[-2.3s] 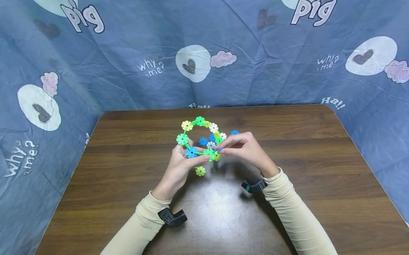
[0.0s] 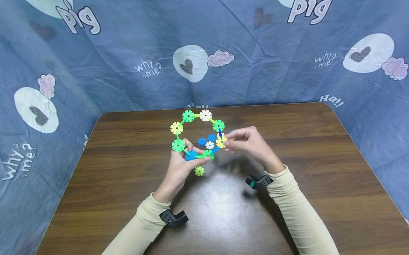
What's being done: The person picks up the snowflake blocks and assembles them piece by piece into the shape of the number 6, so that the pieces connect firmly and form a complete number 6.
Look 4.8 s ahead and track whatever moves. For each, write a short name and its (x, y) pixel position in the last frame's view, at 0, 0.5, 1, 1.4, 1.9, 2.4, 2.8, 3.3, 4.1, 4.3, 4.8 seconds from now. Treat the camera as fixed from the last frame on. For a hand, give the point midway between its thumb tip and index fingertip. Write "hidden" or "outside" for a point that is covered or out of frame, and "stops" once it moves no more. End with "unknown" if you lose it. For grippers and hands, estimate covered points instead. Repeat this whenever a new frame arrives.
multicolored snowflake block assembly: (198, 136) (198, 137) (203, 140) (207, 143) (206, 143) (206, 144) (206, 146) (205, 149) (203, 184) (203, 187) (204, 190)
blue snowflake block: (215, 150) (214, 151) (219, 154) (222, 153) (221, 153) (221, 155) (221, 158) (217, 163) (195, 203) (195, 206) (194, 208)
blue snowflake block: (233, 132) (233, 132) (233, 132) (233, 132) (233, 132) (233, 132) (233, 132) (233, 132) (233, 132) (233, 134) (232, 141)
left hand: (195, 155) (195, 156) (199, 152) (186, 138) (181, 139) (181, 139) (179, 139) (181, 139) (197, 159) (199, 163) (200, 165)
right hand: (218, 141) (216, 145) (214, 135) (218, 136) (217, 138) (217, 140) (218, 138) (220, 145) (227, 138) (226, 135) (227, 141)

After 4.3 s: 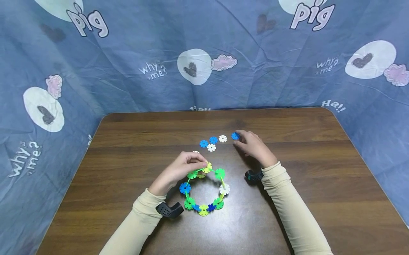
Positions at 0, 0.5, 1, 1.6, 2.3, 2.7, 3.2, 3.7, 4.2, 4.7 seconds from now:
blue snowflake block: (235, 136) (235, 143) (225, 155) (216, 164) (217, 163) (216, 163) (215, 163) (214, 164) (208, 161) (207, 164)
right hand: (228, 137) (229, 144) (223, 155) (214, 165) (214, 163) (214, 163) (212, 164) (211, 165) (206, 160) (198, 168)

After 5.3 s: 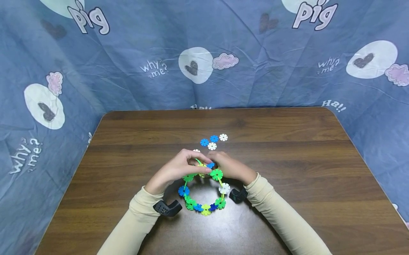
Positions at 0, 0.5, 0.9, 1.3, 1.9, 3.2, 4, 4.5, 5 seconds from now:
multicolored snowflake block assembly: (204, 189) (201, 188) (203, 187) (203, 183) (204, 185) (217, 184) (218, 185) (216, 178) (213, 174)
blue snowflake block: (198, 208) (194, 206) (196, 205) (198, 201) (199, 204) (221, 203) (223, 205) (215, 195) (211, 190)
blue snowflake block: (210, 166) (209, 164) (208, 163) (208, 160) (209, 162) (213, 162) (214, 162) (215, 157) (213, 156)
yellow snowflake block: (209, 164) (215, 156) (215, 156) (214, 155) (215, 156) (218, 154) (218, 154) (222, 150) (220, 150)
left hand: (205, 167) (203, 165) (203, 163) (202, 161) (204, 163) (208, 164) (208, 163) (210, 159) (207, 159)
right hand: (199, 167) (210, 156) (211, 155) (210, 157) (210, 158) (212, 156) (211, 156) (215, 153) (214, 151)

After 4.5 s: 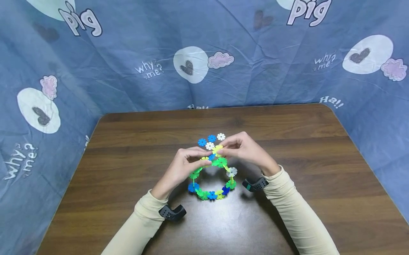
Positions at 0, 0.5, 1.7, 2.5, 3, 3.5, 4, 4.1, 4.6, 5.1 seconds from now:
multicolored snowflake block assembly: (213, 178) (210, 174) (208, 176) (208, 177) (209, 187) (204, 189) (204, 193) stops
blue snowflake block: (212, 196) (208, 190) (205, 192) (205, 194) (212, 207) (205, 211) (205, 215) stops
blue snowflake block: (212, 157) (210, 156) (208, 156) (208, 157) (206, 164) (201, 166) stops
yellow snowflake block: (218, 150) (216, 150) (213, 150) (213, 151) (210, 157) (206, 159) (205, 162) stops
left hand: (206, 159) (203, 159) (202, 160) (202, 159) (199, 158) (198, 160) stops
right hand: (212, 153) (211, 151) (207, 152) (207, 153) (205, 156) (205, 153) (206, 146) stops

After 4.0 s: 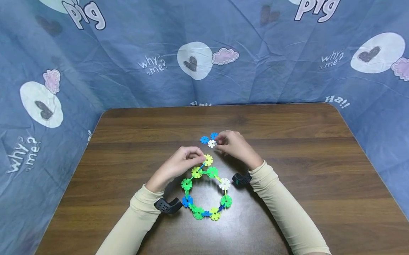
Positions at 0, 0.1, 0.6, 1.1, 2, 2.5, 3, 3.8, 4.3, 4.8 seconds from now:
multicolored snowflake block assembly: (206, 191) (206, 192) (206, 191) (206, 191) (201, 188) (197, 187) (194, 188) (193, 194) (192, 194) (192, 191)
blue snowflake block: (206, 213) (207, 214) (207, 213) (207, 213) (199, 210) (192, 208) (191, 209) (191, 216) (190, 217) (189, 213)
blue snowflake block: (202, 166) (202, 167) (202, 167) (202, 167) (199, 163) (197, 162) (195, 163) (191, 169) (190, 169) (190, 166)
yellow snowflake block: (208, 160) (208, 161) (207, 160) (207, 160) (206, 158) (204, 157) (202, 158) (196, 165) stops
white snowflake block: (212, 143) (212, 143) (212, 143) (212, 145) (211, 151) (208, 151) (206, 152) (202, 156) stops
right hand: (209, 144) (206, 144) (206, 143) (206, 145) (205, 152) (204, 153) (201, 153) (193, 161) (194, 160) (200, 146)

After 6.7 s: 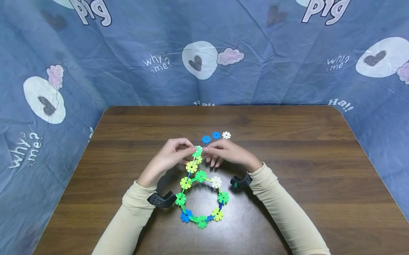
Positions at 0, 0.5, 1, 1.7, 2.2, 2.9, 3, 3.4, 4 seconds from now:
blue snowflake block: (210, 218) (215, 217) (218, 214) (219, 215) (215, 218) (208, 220) stops
yellow snowflake block: (198, 161) (198, 161) (213, 160) (207, 145) (207, 147) (203, 148) (202, 148) (201, 148) (200, 146)
right hand: (198, 155) (197, 166) (204, 160) (203, 145) (202, 147) (197, 147) (197, 146) (191, 150) (195, 153)

